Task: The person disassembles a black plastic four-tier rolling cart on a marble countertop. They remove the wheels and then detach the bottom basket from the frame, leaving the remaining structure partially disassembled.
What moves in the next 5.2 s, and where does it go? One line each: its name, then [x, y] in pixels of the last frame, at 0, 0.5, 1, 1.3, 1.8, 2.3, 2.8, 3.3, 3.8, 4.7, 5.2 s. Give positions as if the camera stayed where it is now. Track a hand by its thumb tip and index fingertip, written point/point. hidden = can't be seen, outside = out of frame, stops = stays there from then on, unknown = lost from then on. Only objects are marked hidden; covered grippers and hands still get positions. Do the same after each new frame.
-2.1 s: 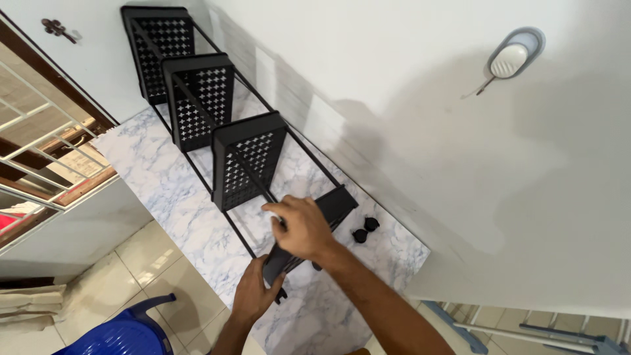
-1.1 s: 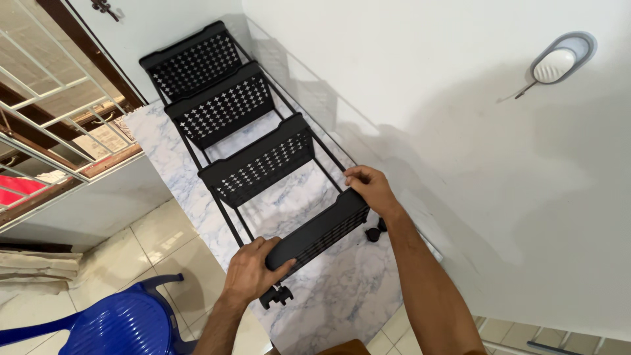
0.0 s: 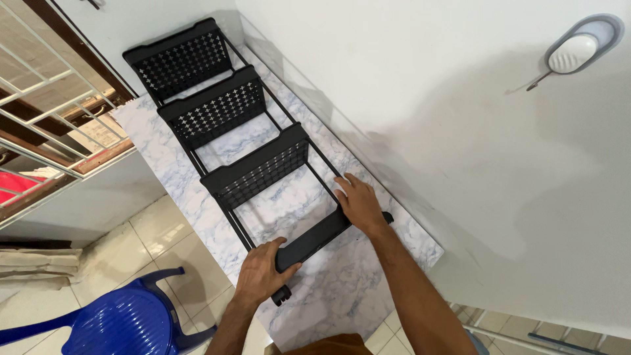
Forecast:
black four-tier plastic cart: [240, 146] [234, 148] [233, 150] [236, 145] [241, 139] [237, 129] [235, 131] [237, 128] [239, 122] [233, 122] [233, 122]
black caster wheel: hidden hidden hidden [284, 295] [286, 292] [287, 283] [294, 273] [303, 267] [307, 260] [302, 269] [302, 267]
black caster wheel: [281, 294] [279, 295] [281, 301] [289, 288] [316, 262] [347, 235] [357, 220] [363, 217] stops
left hand: [298, 267]/[283, 240] [242, 230]/[218, 209] [231, 224]/[222, 213] [240, 232]/[223, 219] [243, 228]/[242, 220] [246, 207]/[242, 201] [250, 198]/[243, 192] [260, 195]/[248, 185] [263, 190]/[232, 173] [292, 195]/[278, 163] [309, 219]/[289, 168]
right hand: [337, 190]/[336, 177] [269, 233]/[269, 211] [258, 275]/[260, 254] [264, 259]/[262, 239] [289, 226]/[289, 210] [333, 187]/[321, 187] [349, 173]/[328, 181] [357, 172]/[335, 178] [353, 174]/[343, 175] [288, 280]/[305, 253] [298, 266]/[306, 261]

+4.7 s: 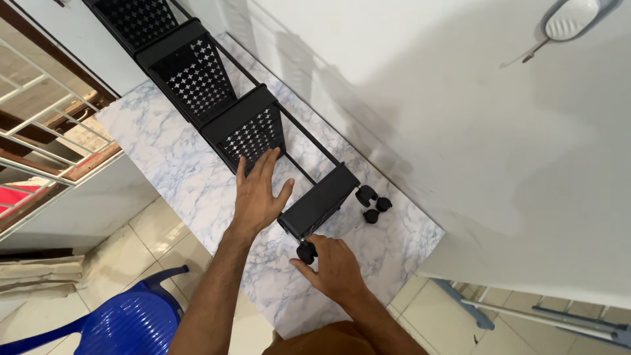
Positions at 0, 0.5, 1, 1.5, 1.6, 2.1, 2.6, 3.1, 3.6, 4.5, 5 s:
black caster wheel: [307, 252] [306, 251] [309, 244] [307, 248] [309, 245] [309, 246] [308, 247] [310, 247] [310, 248] [328, 290] [350, 245]
left hand: [292, 180]/[275, 148] [311, 202]/[288, 153] [309, 198]/[284, 152] [309, 200]/[283, 152] [308, 200]/[283, 151] [309, 200]/[283, 151] [308, 199]/[284, 152] [308, 199]/[284, 153] [310, 199]/[284, 153] [313, 199]/[285, 151] [292, 275]/[290, 266]
right hand: [293, 264]/[309, 236] [302, 250]/[310, 244] [300, 239]/[310, 238] [299, 239]/[308, 240] [300, 240]/[308, 237] [303, 240]/[316, 238] [297, 244]/[313, 240] [302, 247]/[310, 238] [299, 247]/[310, 233] [319, 292]/[327, 278] [342, 254]/[358, 232]

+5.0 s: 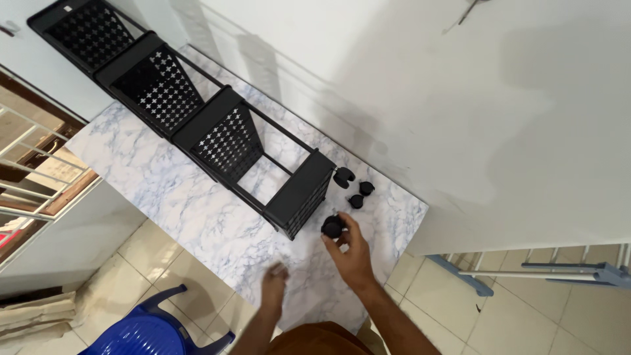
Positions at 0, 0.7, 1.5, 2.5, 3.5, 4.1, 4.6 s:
black caster wheel: [332, 227] [363, 208] [366, 197] [370, 187] hidden hidden hidden
black caster wheel: [343, 177] [343, 177] [343, 177] [343, 177] [330, 184] [330, 184] [328, 194]
left hand: [285, 269]/[282, 262] [345, 231]/[351, 204] [349, 230]/[337, 205] [311, 248]/[306, 233] [277, 193]/[271, 187] [281, 187]/[273, 187] [281, 186]/[272, 188]
right hand: [326, 237]/[338, 213] [364, 221]/[368, 196] [368, 209]/[365, 189] [362, 178]/[360, 161] [317, 189]/[330, 181] [318, 183]/[327, 182] [324, 179]/[320, 189]

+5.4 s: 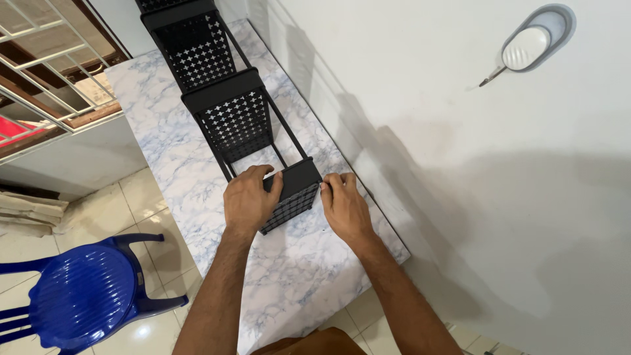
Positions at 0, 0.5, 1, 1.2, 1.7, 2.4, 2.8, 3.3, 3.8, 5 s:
black caster wheel: [330, 188] [318, 199] [329, 195] stops
right hand: [321, 187]/[326, 182] [304, 208]/[308, 197] [319, 191]/[329, 186] [318, 190]/[328, 184] [319, 188]/[326, 187] [319, 192]/[322, 190] [319, 189]/[326, 187] [320, 191]/[327, 191] stops

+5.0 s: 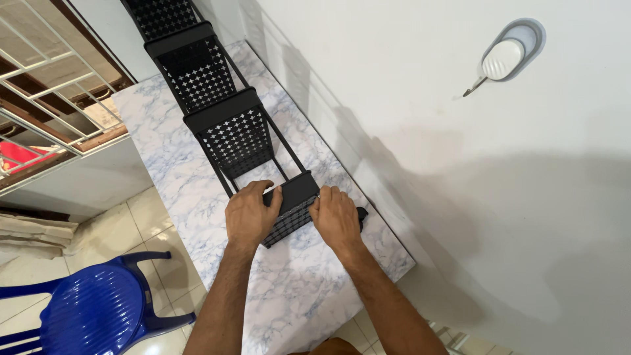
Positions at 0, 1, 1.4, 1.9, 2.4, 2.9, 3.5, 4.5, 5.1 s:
black four-tier plastic cart: [227, 117] [227, 117] [227, 117] [227, 117] [227, 117] [227, 117] [222, 113] [227, 96] [227, 96]
black caster wheel: [324, 205] [316, 254] [352, 249] [359, 246] [363, 238] [357, 235] stops
left hand: [279, 188]/[271, 185] [278, 188]/[270, 186] [275, 190]/[271, 188] [277, 192]/[273, 190] [277, 192]/[273, 193] [269, 190]/[267, 181] [232, 196]/[244, 179] [242, 202]/[253, 193] [241, 203]/[241, 193]
right hand: [317, 200]/[323, 199] [304, 252]/[320, 260] [349, 253]/[359, 234] [357, 252]/[363, 238] [359, 249]/[357, 230] [350, 233]/[357, 221] [296, 196]/[297, 184] [287, 196]/[290, 183] [282, 202]/[283, 184]

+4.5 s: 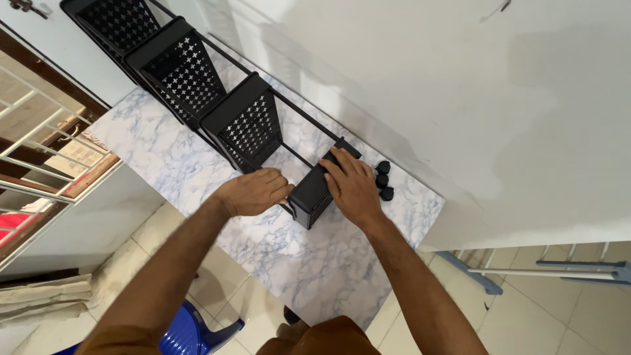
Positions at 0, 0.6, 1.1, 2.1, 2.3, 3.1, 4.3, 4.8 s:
left hand: [282, 198]/[290, 185] [280, 199]/[277, 190] [285, 203]/[277, 189] [284, 199]/[279, 193] [282, 193]/[289, 186] [282, 201]/[278, 195] [280, 205]/[287, 194] [322, 152]/[333, 134]
right hand: [327, 175]/[324, 162] [324, 183]/[319, 165] [328, 182]/[322, 164] [326, 181]/[323, 164] [326, 182]/[323, 165] [324, 183]/[319, 165] stops

